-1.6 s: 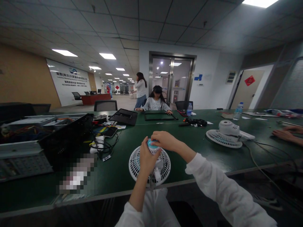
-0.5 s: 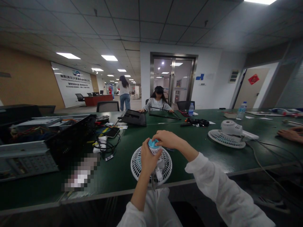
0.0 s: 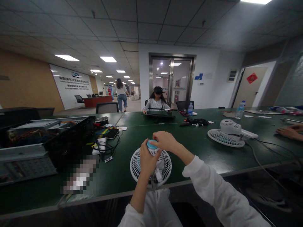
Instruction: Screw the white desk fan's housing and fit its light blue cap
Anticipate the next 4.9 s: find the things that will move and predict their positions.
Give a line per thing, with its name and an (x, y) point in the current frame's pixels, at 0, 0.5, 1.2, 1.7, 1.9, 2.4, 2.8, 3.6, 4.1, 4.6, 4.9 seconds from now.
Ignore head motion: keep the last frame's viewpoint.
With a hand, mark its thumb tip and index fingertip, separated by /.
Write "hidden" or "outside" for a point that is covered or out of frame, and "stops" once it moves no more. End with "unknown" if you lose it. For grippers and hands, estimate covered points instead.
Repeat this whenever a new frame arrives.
white desk fan: (152, 163) (154, 164) (165, 161) (195, 144) (199, 142) (201, 138) (198, 139) (197, 138) (199, 137) (189, 134) (174, 149)
light blue round cap: (152, 145) (153, 144) (174, 139) hidden hidden hidden hidden hidden hidden hidden (208, 147)
left hand: (158, 150)/(148, 140) (142, 154)/(133, 150) (154, 159)/(147, 158) (201, 147)/(202, 139) (203, 140)/(203, 128) (210, 139)/(211, 130) (205, 137)/(207, 127) (211, 141)/(213, 132) (203, 139)/(205, 129) (187, 134)/(184, 128) (170, 146)/(160, 138)
right hand: (150, 142)/(154, 142) (154, 141)/(156, 143) (176, 136)/(179, 142) (209, 145)/(212, 150) (214, 144)/(215, 150) (215, 144)/(213, 150) (212, 144)/(212, 150) (214, 144)/(210, 144) unknown

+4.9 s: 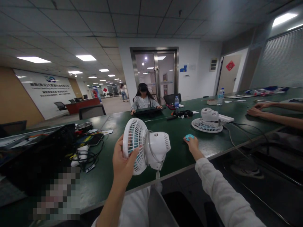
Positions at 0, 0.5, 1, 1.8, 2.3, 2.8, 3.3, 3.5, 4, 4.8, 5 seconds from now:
white desk fan: (144, 148) (122, 165) (124, 162) (121, 164) (120, 163) (121, 164) (121, 164) (122, 164) (125, 165) stops
light blue round cap: (189, 137) (186, 136) (186, 134) hidden hidden hidden hidden hidden hidden (145, 154) (145, 154)
small screwdriver with blue handle: (151, 146) (151, 146) (151, 146) (151, 146) (151, 146) (145, 147) (144, 146) (143, 146) hidden hidden hidden
left hand: (138, 147)/(129, 139) (106, 166)/(104, 161) (108, 162)/(104, 162) (124, 148)/(116, 140) (123, 149)/(117, 142) (123, 149)/(117, 142) (124, 150)/(116, 143) (125, 151)/(117, 143) (128, 152)/(120, 142) stops
right hand: (187, 136)/(189, 135) (185, 137)/(188, 131) (187, 135)/(185, 130) (181, 139)/(179, 138) (162, 149)/(160, 148) (149, 154)/(146, 156) (148, 154)/(145, 155) (152, 153)/(149, 155) (126, 146)/(124, 146) (122, 151)/(120, 153) (122, 151)/(121, 153)

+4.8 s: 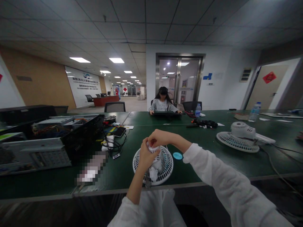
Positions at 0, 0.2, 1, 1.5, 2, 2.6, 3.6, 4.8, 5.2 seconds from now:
small screwdriver with blue handle: hidden hidden hidden hidden (166, 144) (169, 134) (156, 134) (154, 135) (154, 137)
right hand: (154, 147)/(152, 149) (154, 147)/(153, 149) (154, 147)/(152, 149) (158, 147)/(152, 150) (167, 148)/(166, 147) (171, 135)/(170, 134) (156, 128)/(156, 123) (154, 129)/(150, 124) (153, 130)/(151, 124)

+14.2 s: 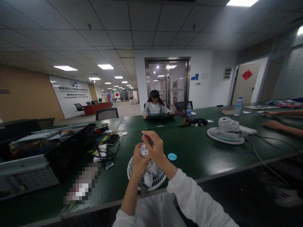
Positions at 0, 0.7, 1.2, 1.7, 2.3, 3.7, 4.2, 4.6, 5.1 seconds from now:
right hand: (144, 137)/(140, 133) (147, 136)/(142, 130) stops

